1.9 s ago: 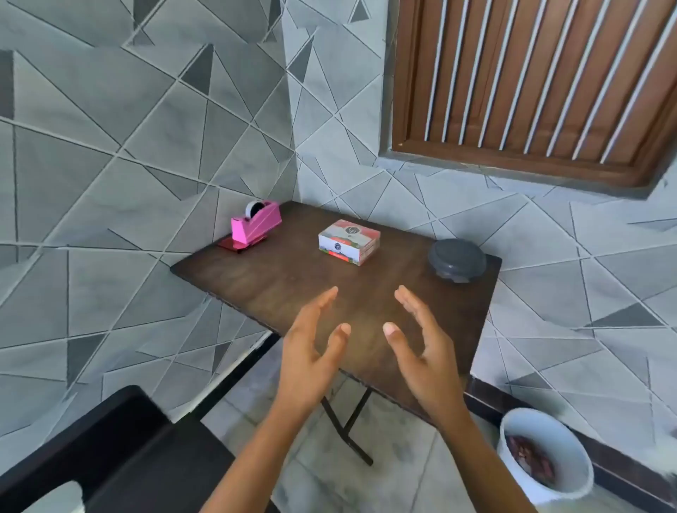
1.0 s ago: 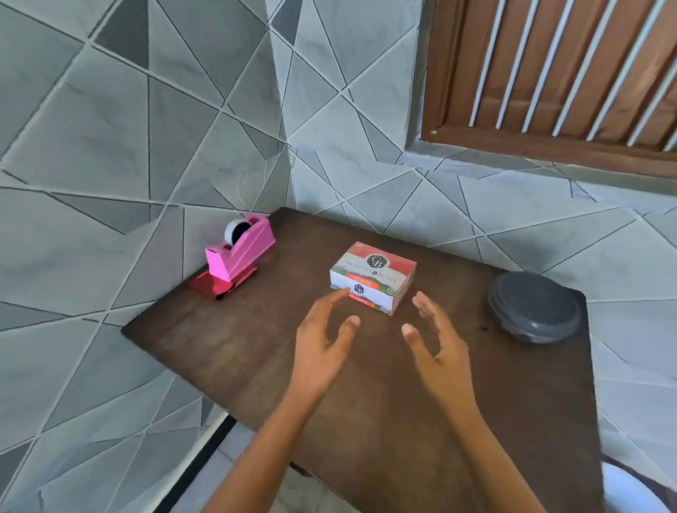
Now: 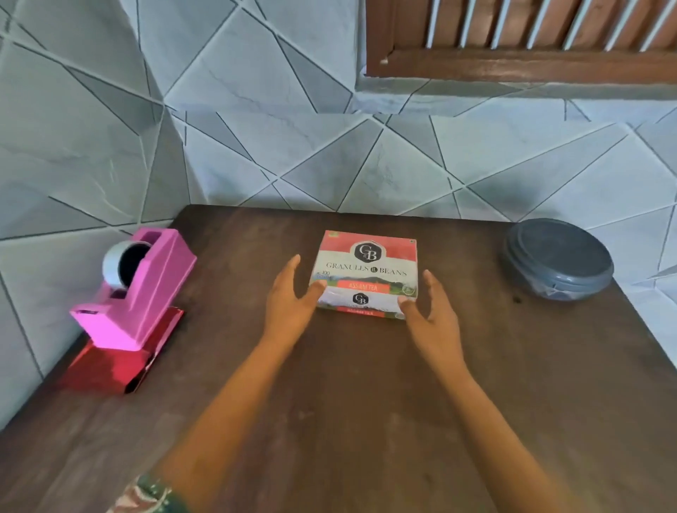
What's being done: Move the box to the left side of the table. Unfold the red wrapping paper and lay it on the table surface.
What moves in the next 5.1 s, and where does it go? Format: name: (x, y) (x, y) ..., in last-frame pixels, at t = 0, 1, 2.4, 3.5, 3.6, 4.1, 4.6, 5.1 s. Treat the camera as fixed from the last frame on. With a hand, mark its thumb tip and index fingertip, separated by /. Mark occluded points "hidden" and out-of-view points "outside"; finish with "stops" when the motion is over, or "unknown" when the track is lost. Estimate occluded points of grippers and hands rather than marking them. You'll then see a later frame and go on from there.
white and orange tea box: (365, 274) (335, 422) outside outside stops
red foil wrapping paper: (116, 362) (116, 362) (116, 362) (142, 353) (145, 352) (165, 354) (225, 387) (331, 436)
pink tape dispenser: (135, 289) (135, 289) (135, 289) (137, 299) (138, 296) (129, 303) (124, 326) (112, 357)
left hand: (321, 280)/(299, 254) (274, 422)/(283, 405) outside (137, 318)/(114, 302) (133, 323)/(111, 304) (135, 308)/(100, 295) (135, 324)/(99, 300) (296, 439)/(299, 418)
right hand: (403, 297)/(424, 268) (386, 449)/(395, 428) outside (95, 360)/(99, 358) (94, 362)/(95, 368) (155, 391)/(158, 376) (249, 422)/(249, 412) (362, 498)/(357, 484)

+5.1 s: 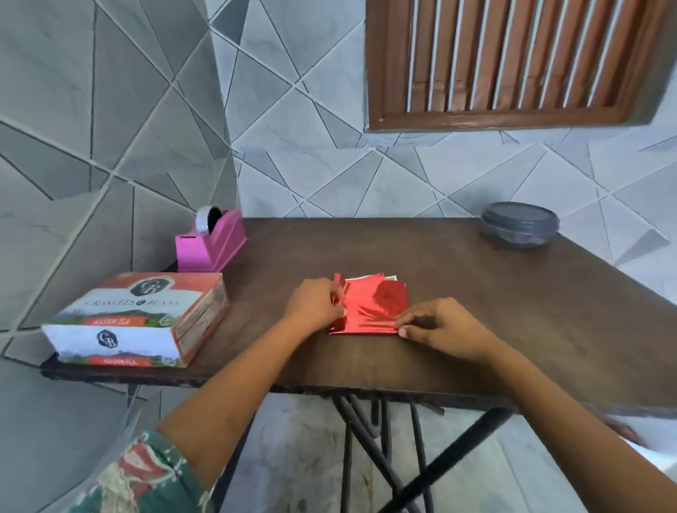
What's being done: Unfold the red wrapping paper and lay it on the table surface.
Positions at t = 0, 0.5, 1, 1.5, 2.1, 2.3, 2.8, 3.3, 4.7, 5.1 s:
red foil wrapping paper: (369, 305) (389, 292) (381, 300) (394, 295) (356, 287) (356, 304) (363, 303) (368, 282) (360, 304) (360, 306)
left hand: (341, 309)/(343, 299) (353, 300)/(346, 281) (346, 299)/(351, 295) (381, 295)/(383, 297) (296, 276)/(286, 265) (291, 298)/(273, 275) (343, 304)/(347, 299) (347, 300)/(349, 292) (314, 276)/(304, 284) (319, 279)/(298, 281)
right hand: (399, 331)/(393, 328) (409, 300)/(416, 303) (411, 304)/(417, 288) (418, 287)/(424, 281) (397, 315)/(405, 301) (396, 318)/(404, 299) (412, 306)/(424, 305) (405, 264)/(410, 265) (368, 314)/(384, 291) (370, 311)/(385, 288)

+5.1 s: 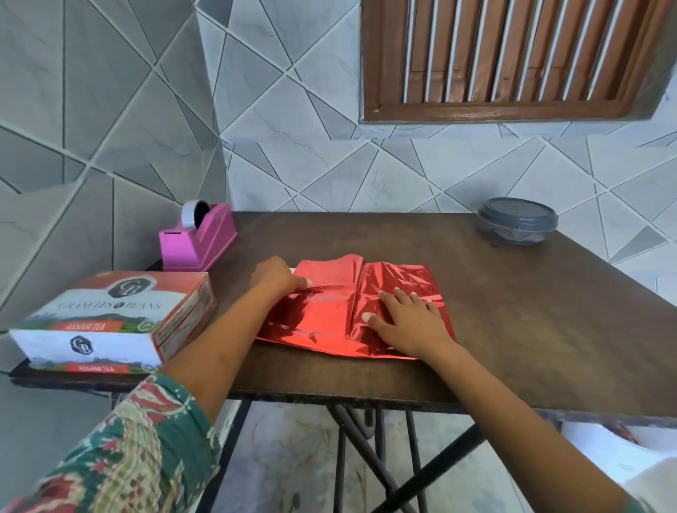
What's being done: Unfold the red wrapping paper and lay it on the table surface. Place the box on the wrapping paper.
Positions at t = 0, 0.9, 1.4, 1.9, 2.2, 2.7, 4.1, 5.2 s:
white and orange tea box: (114, 322) (114, 322) (114, 322) (114, 322) (114, 322) (114, 322) (119, 324) (359, 259)
red foil wrapping paper: (354, 307) (346, 226) (347, 277) (349, 318) (356, 340) (360, 305) (362, 317) (362, 317)
left hand: (311, 278)/(289, 279) (272, 212)/(292, 175) unknown
right hand: (365, 312)/(380, 287) (434, 266)/(420, 278) unknown

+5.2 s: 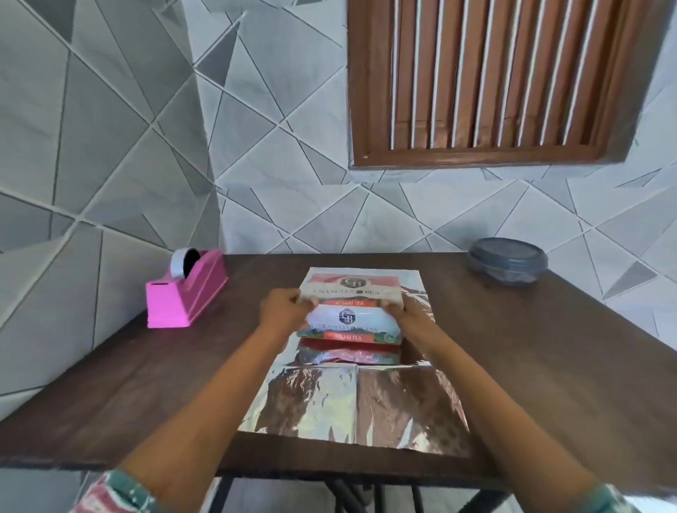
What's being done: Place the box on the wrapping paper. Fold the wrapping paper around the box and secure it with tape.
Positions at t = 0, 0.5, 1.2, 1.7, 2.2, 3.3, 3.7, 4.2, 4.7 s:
red foil wrapping paper: (357, 376) (357, 376) (357, 376) (350, 381) (351, 366) (347, 355) (348, 360) (352, 361) (349, 368)
left hand: (314, 301)/(308, 304) (307, 314)/(306, 309) (307, 313)/(304, 309) (274, 332)/(275, 332) (304, 284)/(295, 293) (316, 270)/(315, 263) (297, 286)/(309, 281) (283, 289)/(303, 288) (338, 312)/(338, 294)
right hand: (378, 297)/(380, 296) (381, 301)/(381, 299) (385, 306)/(386, 303) (348, 299)/(352, 277) (348, 294)/(346, 288) (350, 296)/(345, 287) (354, 312)/(368, 293) (352, 310)/(353, 282) (363, 309)/(360, 283)

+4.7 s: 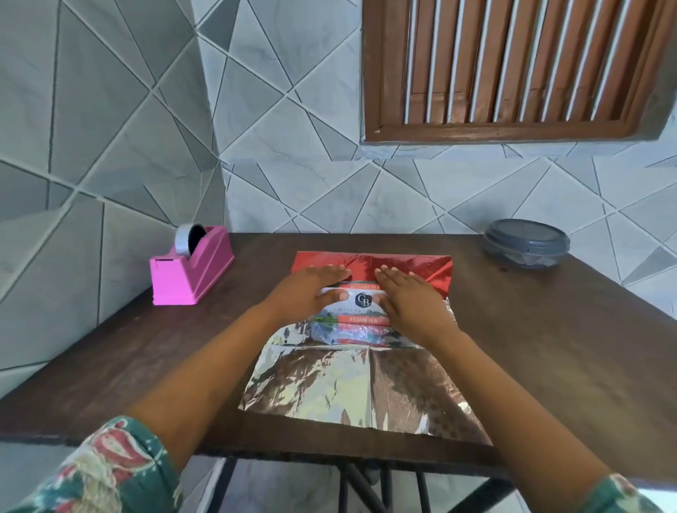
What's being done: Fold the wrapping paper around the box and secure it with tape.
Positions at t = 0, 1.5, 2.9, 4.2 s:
left hand: (351, 293)/(349, 274) (350, 297)/(344, 290) (266, 292)/(275, 295) (330, 294)/(308, 253)
right hand: (376, 290)/(374, 263) (379, 307)/(384, 289) (376, 317)/(383, 290) (394, 309)/(432, 252)

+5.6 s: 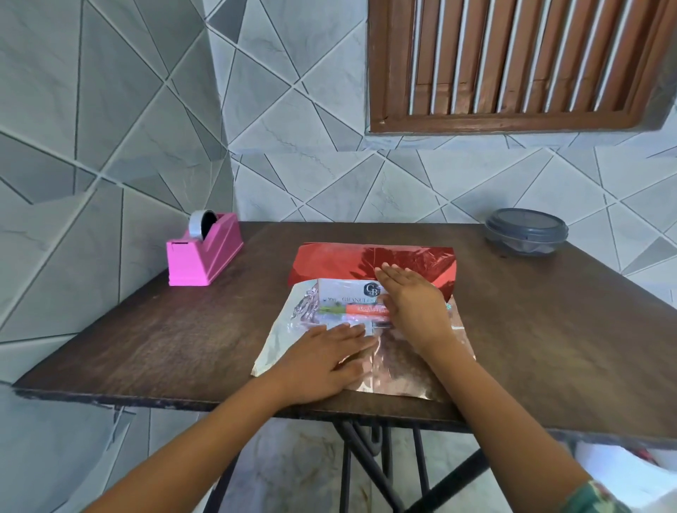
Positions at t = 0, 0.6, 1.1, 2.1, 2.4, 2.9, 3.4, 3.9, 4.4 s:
pink tape dispenser: (203, 249) (203, 249) (209, 248) (207, 292) stops
left hand: (370, 363)/(379, 335) (311, 290)/(316, 289) (217, 255)/(180, 255) (171, 251)/(172, 277) (194, 264)/(174, 283) (200, 277)/(179, 285) (200, 264)/(193, 266) (195, 291)/(192, 297) (192, 302)/(190, 308)
right hand: (387, 308)/(381, 277) (390, 307)/(385, 277) (390, 306)/(384, 278) (384, 292)/(378, 265) (384, 296)/(379, 269) (384, 293)/(379, 266) (386, 299)/(381, 274) (386, 298)/(380, 271) (385, 294)/(379, 266)

